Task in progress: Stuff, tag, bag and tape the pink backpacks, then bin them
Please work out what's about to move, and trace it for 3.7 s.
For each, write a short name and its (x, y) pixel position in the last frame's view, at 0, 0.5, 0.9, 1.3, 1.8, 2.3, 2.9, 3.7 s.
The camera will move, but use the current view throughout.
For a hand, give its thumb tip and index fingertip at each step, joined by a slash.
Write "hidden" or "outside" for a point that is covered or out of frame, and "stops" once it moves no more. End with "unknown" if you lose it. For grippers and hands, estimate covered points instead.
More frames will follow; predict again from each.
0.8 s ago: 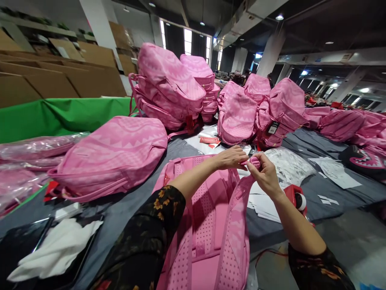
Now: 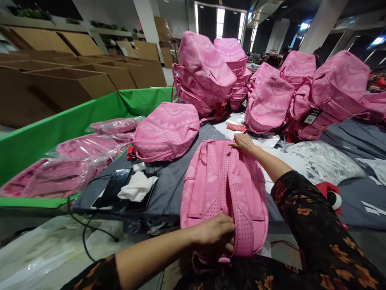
pink backpack: (224, 192) (222, 196) (225, 207) (225, 206) (225, 207) (226, 201) (224, 199) (222, 202)
left hand: (243, 228)/(236, 239) (216, 142)/(213, 143) (216, 160)/(218, 157) (216, 157)/(216, 159) (214, 162)/(215, 164) (214, 159)/(216, 158) (212, 150)/(210, 153) (209, 153)/(208, 148)
right hand: (227, 143)/(233, 139) (231, 144)/(234, 144) (238, 164)/(238, 162) (232, 161)/(233, 159) (237, 167)/(233, 166) (232, 155)/(233, 152) (234, 155)/(235, 153) (231, 153)/(230, 149)

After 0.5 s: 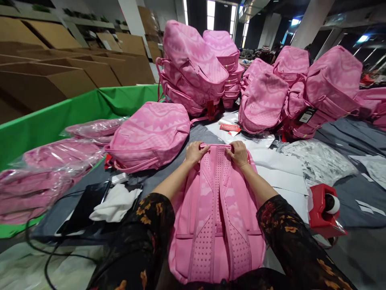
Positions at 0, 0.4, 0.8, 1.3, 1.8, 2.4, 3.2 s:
pink backpack: (217, 205) (221, 218) (221, 216) (221, 218) (222, 211) (220, 209) (217, 212)
left hand: (210, 146)/(205, 147) (209, 166)/(212, 163) (210, 161)/(210, 163) (208, 168)/(209, 170) (208, 164)/(210, 163) (205, 155)/(203, 158) (202, 158)/(201, 153)
right hand: (226, 148)/(229, 147) (234, 170)/(233, 167) (228, 165)/(229, 164) (233, 172)/(228, 171) (227, 159)/(229, 156) (229, 160)/(230, 157) (226, 157)/(225, 153)

